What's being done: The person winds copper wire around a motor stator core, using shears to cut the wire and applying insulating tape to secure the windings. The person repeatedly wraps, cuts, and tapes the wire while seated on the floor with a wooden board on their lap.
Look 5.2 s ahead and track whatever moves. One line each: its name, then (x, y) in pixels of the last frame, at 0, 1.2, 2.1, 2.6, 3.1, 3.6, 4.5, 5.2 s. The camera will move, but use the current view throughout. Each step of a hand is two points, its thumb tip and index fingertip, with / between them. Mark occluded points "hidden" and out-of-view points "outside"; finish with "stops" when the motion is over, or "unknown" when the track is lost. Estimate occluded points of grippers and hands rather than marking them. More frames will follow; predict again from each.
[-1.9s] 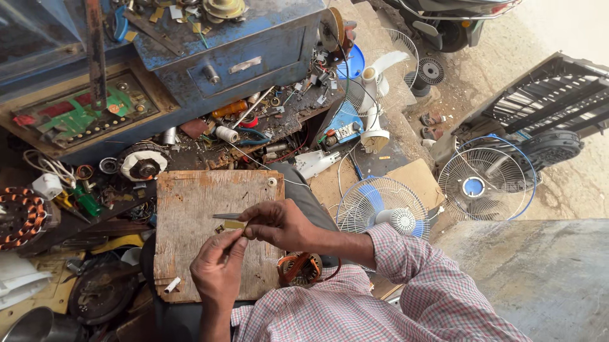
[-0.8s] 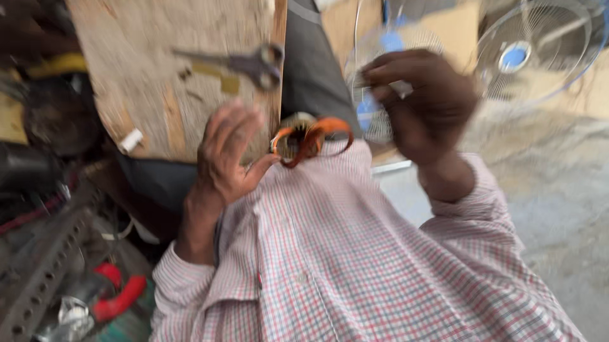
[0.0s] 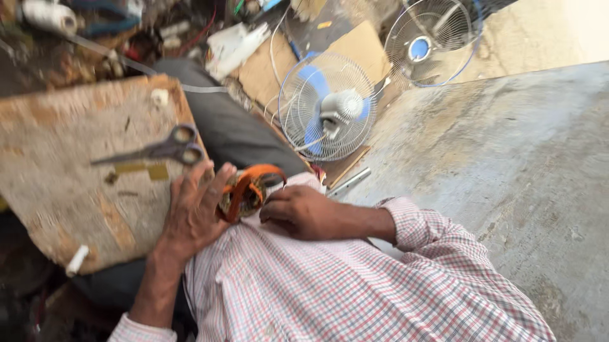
stator core with copper wire coil: (243, 194) (239, 195) (248, 196) (247, 196) (243, 194) (240, 195) (240, 197) (252, 202)
left hand: (242, 220)/(228, 167) (250, 221)/(234, 187) (252, 215)/(243, 179) (250, 212)/(242, 180) (250, 219)/(239, 186) (249, 229)/(231, 183) (253, 227)/(229, 170) (239, 211)/(236, 198)
right hand: (268, 229)/(264, 219) (264, 203)/(260, 190) (262, 206)/(261, 195) (261, 206)/(259, 195) (266, 211)/(259, 199) (269, 213)/(251, 202) (273, 209)/(258, 203) (282, 213)/(264, 212)

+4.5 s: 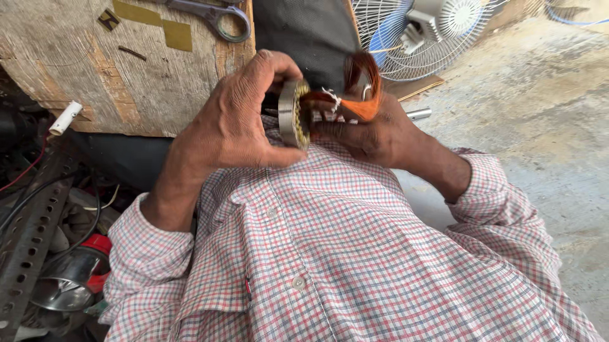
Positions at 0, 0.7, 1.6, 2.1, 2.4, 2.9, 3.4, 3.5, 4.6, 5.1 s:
stator core with copper wire coil: (296, 113) (304, 120) (302, 126) (301, 123) stops
left hand: (298, 155)/(294, 72) (285, 125)/(287, 108) (290, 123)/(288, 125) (283, 124)/(282, 128) (281, 126)/(280, 130) (283, 128)/(273, 137) (285, 122)/(280, 125) (291, 120)/(286, 123) (298, 114)/(284, 113) (303, 117)/(284, 114)
right hand: (327, 140)/(313, 129) (332, 145)/(314, 138) (324, 152)/(315, 149) (331, 192)/(326, 164) (334, 135)/(332, 107) (348, 114)/(334, 89) (325, 131)/(323, 108) (324, 130)/(322, 109) (313, 142)/(321, 106) (316, 118)/(321, 103)

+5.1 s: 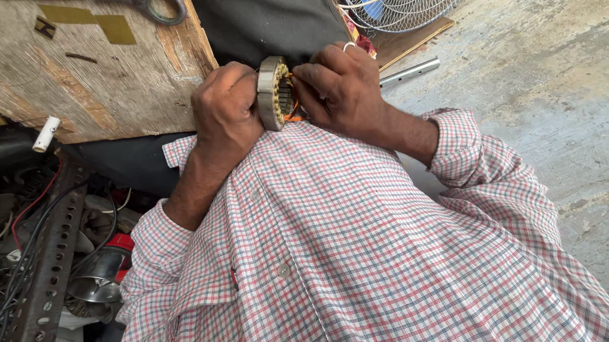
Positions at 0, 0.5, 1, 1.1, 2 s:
stator core with copper wire coil: (275, 93) (274, 91) (282, 83) stops
left hand: (279, 87)/(258, 87) (279, 81)/(259, 86) (265, 87)/(260, 77) (236, 81)/(226, 69) (86, 22)/(72, 27)
right hand: (296, 86)/(296, 68) (295, 83)/(293, 67) (307, 89)/(288, 62) (307, 84)/(287, 62) (311, 86)/(295, 63)

